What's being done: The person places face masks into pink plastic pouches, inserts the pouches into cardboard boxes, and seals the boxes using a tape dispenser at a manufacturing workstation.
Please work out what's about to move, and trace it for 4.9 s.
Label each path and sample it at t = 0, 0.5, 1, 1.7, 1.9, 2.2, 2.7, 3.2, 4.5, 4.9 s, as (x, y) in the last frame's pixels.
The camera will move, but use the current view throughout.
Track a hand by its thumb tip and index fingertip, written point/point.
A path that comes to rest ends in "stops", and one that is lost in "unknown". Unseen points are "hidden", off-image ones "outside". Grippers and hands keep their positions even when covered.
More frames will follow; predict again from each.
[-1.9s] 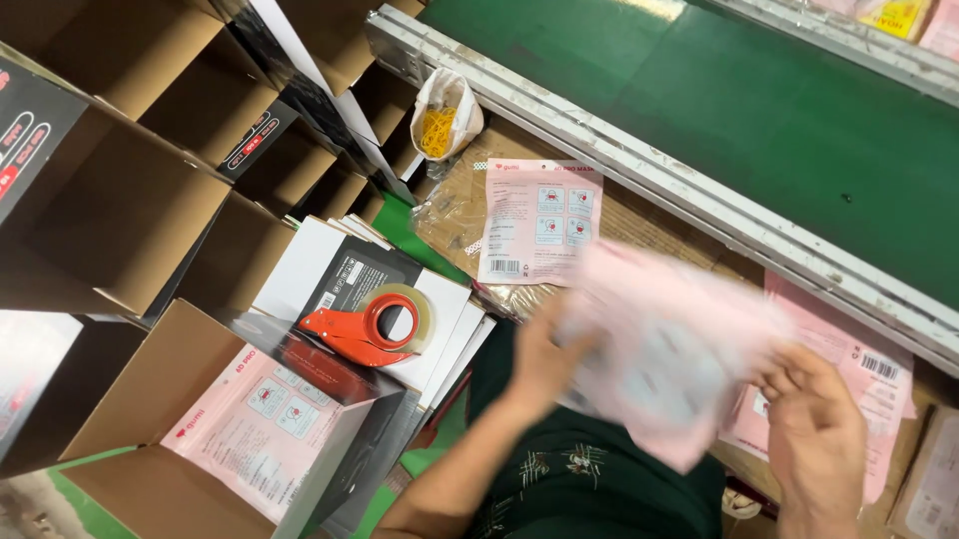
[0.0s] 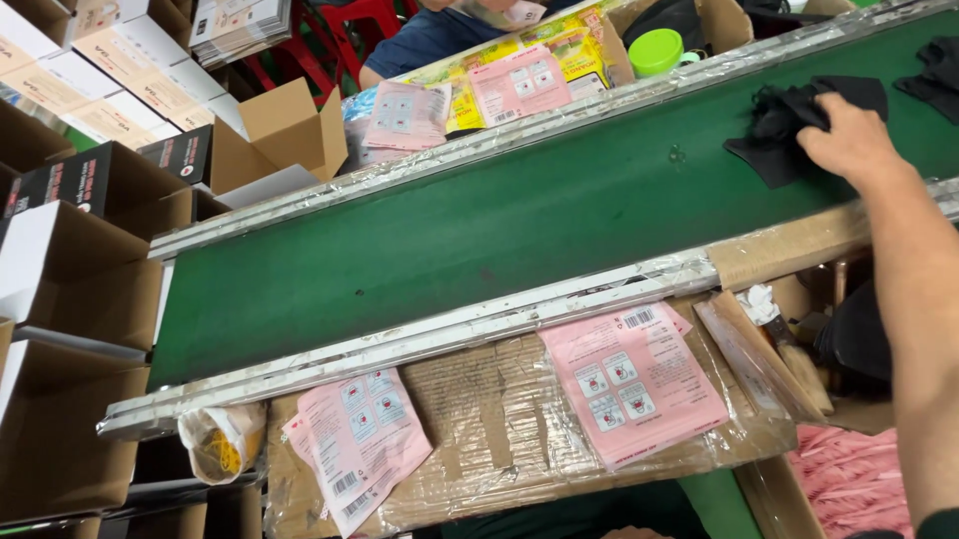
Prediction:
bunch of black face masks: (802, 127) hidden hidden (538, 466) (522, 446) (526, 468) (534, 456) (533, 479) (713, 448) (625, 508)
pink plastic mask pouch: (632, 383) (632, 383) (632, 383) (632, 383) (632, 383) (632, 383) (632, 383) (632, 383) (554, 427) (508, 450)

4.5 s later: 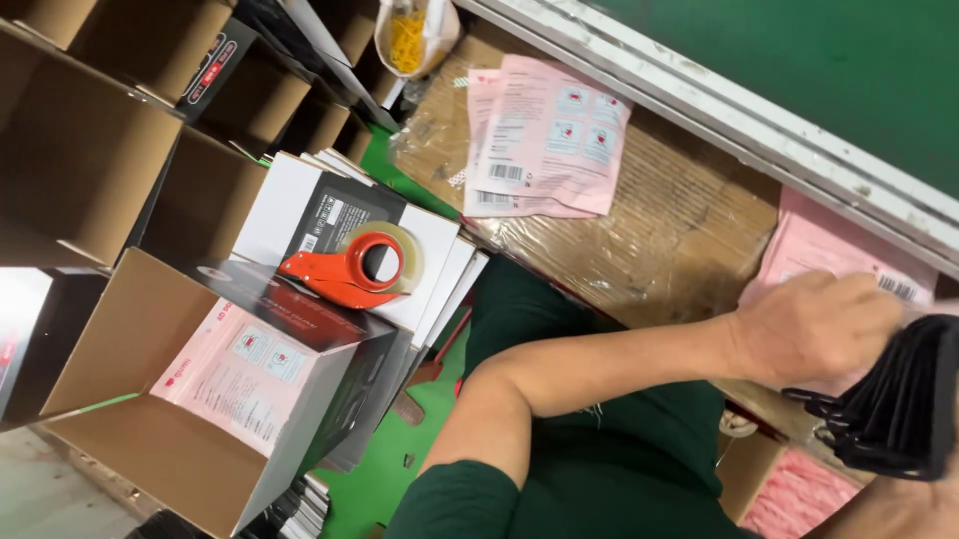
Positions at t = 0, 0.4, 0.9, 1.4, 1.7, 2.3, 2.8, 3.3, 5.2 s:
bunch of black face masks: (899, 401) (842, 387) (790, 328) hidden hidden hidden hidden hidden hidden
pink plastic mask pouch: (839, 277) (807, 261) (793, 159) (877, 195) (848, 280) (794, 324) (781, 340) (740, 303) (638, 207)
left hand: (857, 344)/(850, 336) (772, 368)/(783, 363) (762, 287)/(771, 253) (780, 297)/(792, 267) (797, 398)/(816, 351) (734, 280)/(743, 268) (740, 314)/(747, 301) (699, 237)/(705, 220) (766, 421)/(790, 413)
right hand: (916, 356)/(933, 353) (890, 331)/(924, 315) (812, 330)/(846, 269) (774, 350)/(792, 301) (869, 329)/(874, 285) (904, 341)/(941, 304) (895, 352)/(901, 331) (765, 327)/(765, 313) outside

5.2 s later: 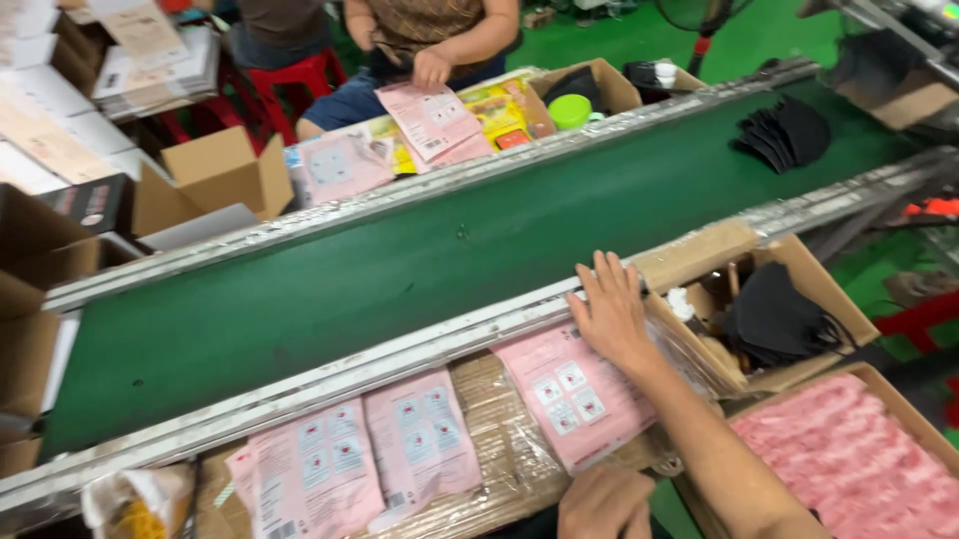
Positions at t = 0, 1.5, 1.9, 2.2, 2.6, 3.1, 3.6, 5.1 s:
bunch of black face masks: (784, 133) (533, 361) (558, 410) (544, 428) (539, 435) (540, 461) (548, 444) (697, 425)
pink plastic mask pouch: (577, 392) (577, 392) (577, 392) (577, 392) (577, 392) (577, 392) (577, 392) (598, 404)
left hand: (633, 501)/(635, 480) (551, 428)/(552, 406) (544, 472)/(534, 443) (539, 462)/(508, 425) (536, 463)/(509, 432) (546, 476)/(513, 444) (551, 479)/(516, 445) (612, 427)/(607, 420)
right hand: (570, 297)/(582, 266) (565, 369)/(558, 334) (590, 380)/(571, 369) (560, 407)/(544, 374) (550, 430)/(535, 367) (551, 453)/(528, 406) (584, 454)/(561, 431) (646, 414)/(635, 386)

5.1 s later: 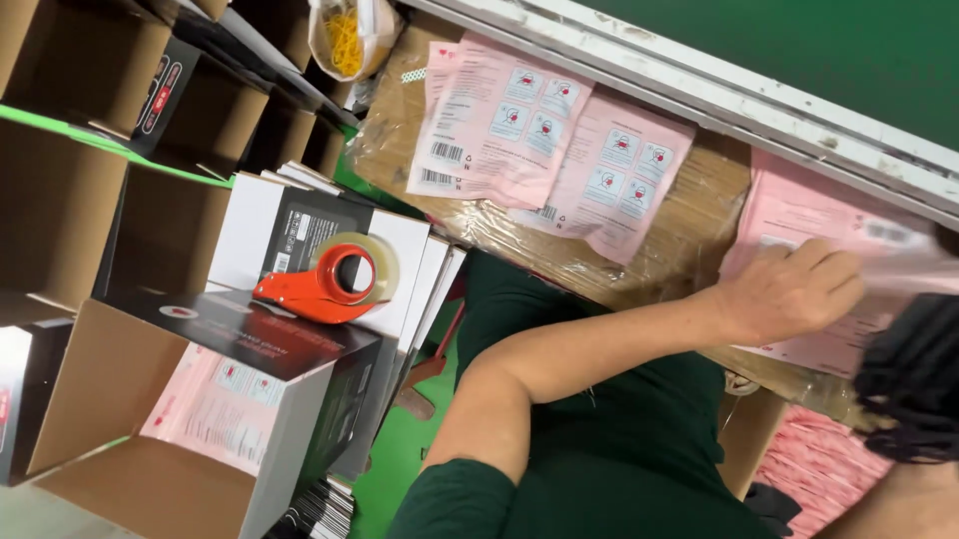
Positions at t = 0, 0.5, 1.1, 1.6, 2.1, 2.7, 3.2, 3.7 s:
bunch of black face masks: (914, 377) (902, 349) (778, 261) hidden hidden hidden hidden hidden
pink plastic mask pouch: (832, 269) outside (793, 157) (857, 194) (885, 191) (883, 396) (847, 396) (729, 315)
left hand: (823, 302)/(829, 291) (824, 319)/(839, 301) (761, 253)/(764, 211) (816, 280)/(819, 207) (792, 338)/(815, 296) (754, 353)/(763, 331) (762, 392)/(766, 374) (675, 301)/(676, 240)
right hand: (922, 331)/(944, 294) (932, 280)/outside (824, 286)/(823, 264) (768, 316)/(775, 295) (787, 320)/(790, 304) outside (938, 343)/(918, 326) (760, 298)/(762, 278)

